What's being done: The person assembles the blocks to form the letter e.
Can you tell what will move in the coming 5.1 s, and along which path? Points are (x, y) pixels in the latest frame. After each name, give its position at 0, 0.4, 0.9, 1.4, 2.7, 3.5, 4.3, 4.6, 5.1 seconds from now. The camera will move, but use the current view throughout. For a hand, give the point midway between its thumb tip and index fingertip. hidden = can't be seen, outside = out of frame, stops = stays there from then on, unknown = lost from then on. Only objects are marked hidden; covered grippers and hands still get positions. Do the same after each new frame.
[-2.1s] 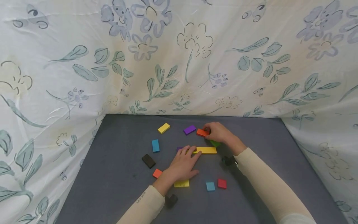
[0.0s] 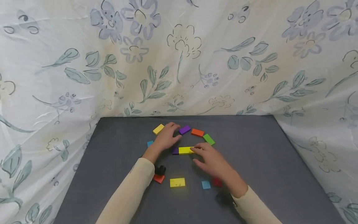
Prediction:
left hand: (182, 132) (182, 132) (186, 131) (184, 131) (185, 132) (186, 133) (183, 129) (177, 127) (167, 122)

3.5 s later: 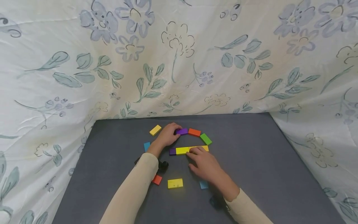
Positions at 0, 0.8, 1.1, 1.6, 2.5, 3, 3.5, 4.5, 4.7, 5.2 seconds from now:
pale yellow rectangular block: (155, 130) (155, 130) (155, 130) (155, 130) (156, 129) (156, 129) (158, 129) (163, 129) (165, 129) (168, 131)
left hand: (182, 132) (180, 128) (174, 126) (164, 122) (157, 128) (158, 130) (159, 130) (164, 130) (166, 130) (170, 132)

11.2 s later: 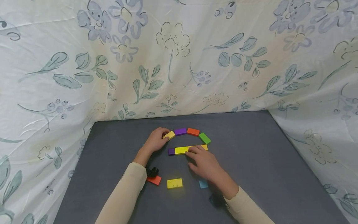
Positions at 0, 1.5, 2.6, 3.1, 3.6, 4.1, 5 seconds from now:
left hand: (170, 136) (156, 131) (148, 145) (147, 148) (147, 150) (147, 149) (152, 148)

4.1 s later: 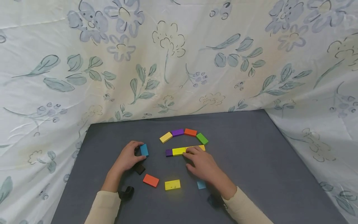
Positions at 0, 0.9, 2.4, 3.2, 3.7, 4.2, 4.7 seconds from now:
blue rectangular block: (144, 150) (148, 148) (161, 149) stops
left hand: (145, 150) (149, 149) (162, 149) (163, 150) unknown

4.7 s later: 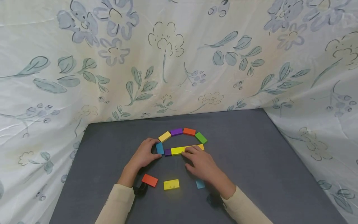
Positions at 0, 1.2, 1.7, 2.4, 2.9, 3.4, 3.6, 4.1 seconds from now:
left hand: (161, 149) (146, 149) (139, 156) (136, 163) (136, 166) (136, 168) stops

